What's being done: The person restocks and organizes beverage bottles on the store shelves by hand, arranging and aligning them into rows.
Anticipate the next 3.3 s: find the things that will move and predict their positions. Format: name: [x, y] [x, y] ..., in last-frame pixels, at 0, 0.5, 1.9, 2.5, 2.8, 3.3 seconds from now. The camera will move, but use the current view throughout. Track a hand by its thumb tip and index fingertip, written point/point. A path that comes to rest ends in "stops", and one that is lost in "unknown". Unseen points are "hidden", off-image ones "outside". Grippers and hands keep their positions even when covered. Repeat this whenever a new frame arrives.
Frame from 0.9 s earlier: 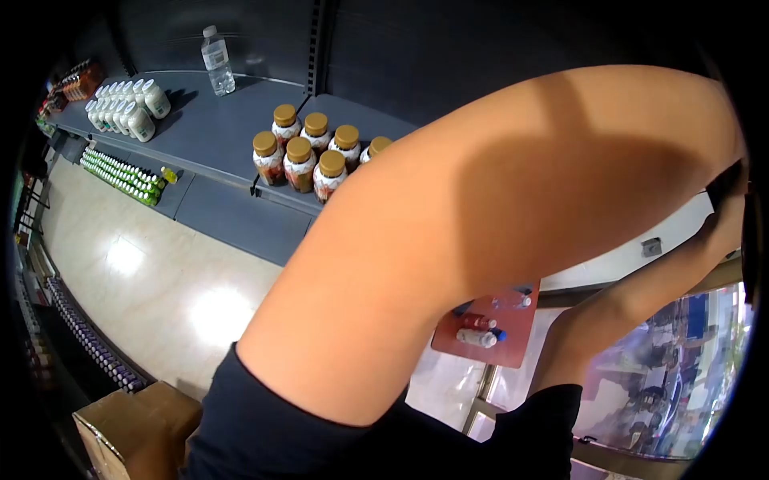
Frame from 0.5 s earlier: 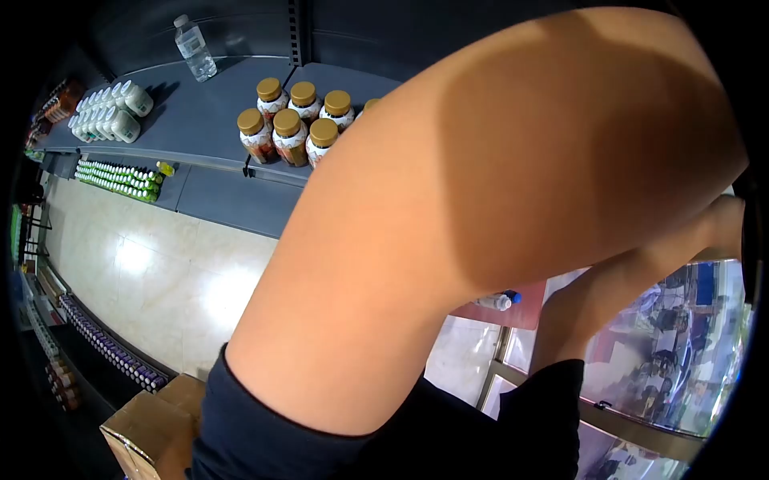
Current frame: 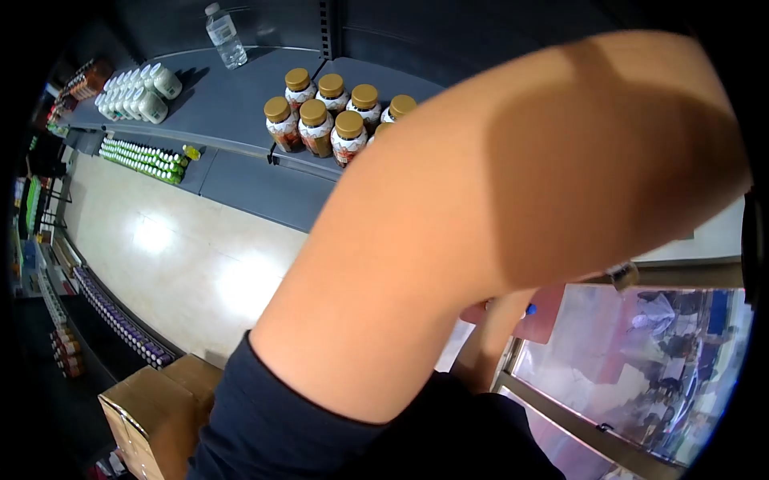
gold-capped drink bottle with white and brown label: [618, 275] [572, 245] [532, 176] [532, 168] stops
left hand: [452, 349]/[465, 320] [626, 234]/[638, 208] [517, 196]/[537, 153] [524, 194]/[534, 148] stops
right hand: [583, 223]/[612, 241] [531, 212]/[560, 222] [507, 181]/[538, 170] [522, 189]/[544, 183] [617, 225]/[633, 227] unknown

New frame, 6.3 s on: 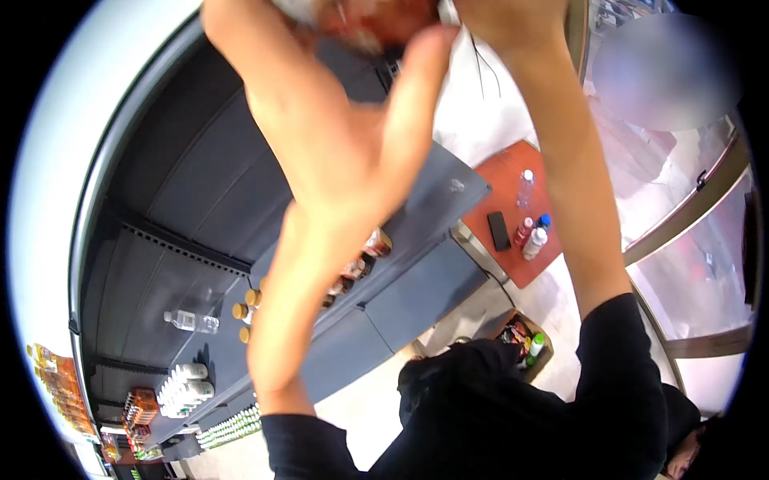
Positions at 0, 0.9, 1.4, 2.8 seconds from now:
gold-capped drink bottle with white and brown label: [367, 20] [395, 318] [404, 306] [441, 258]
gold-capped drink bottle with white and brown label: hidden [415, 307] [428, 326] [403, 210]
left hand: [439, 36]/outside [405, 333]/[381, 308] [405, 321]/[392, 295] [432, 294]/[412, 256]

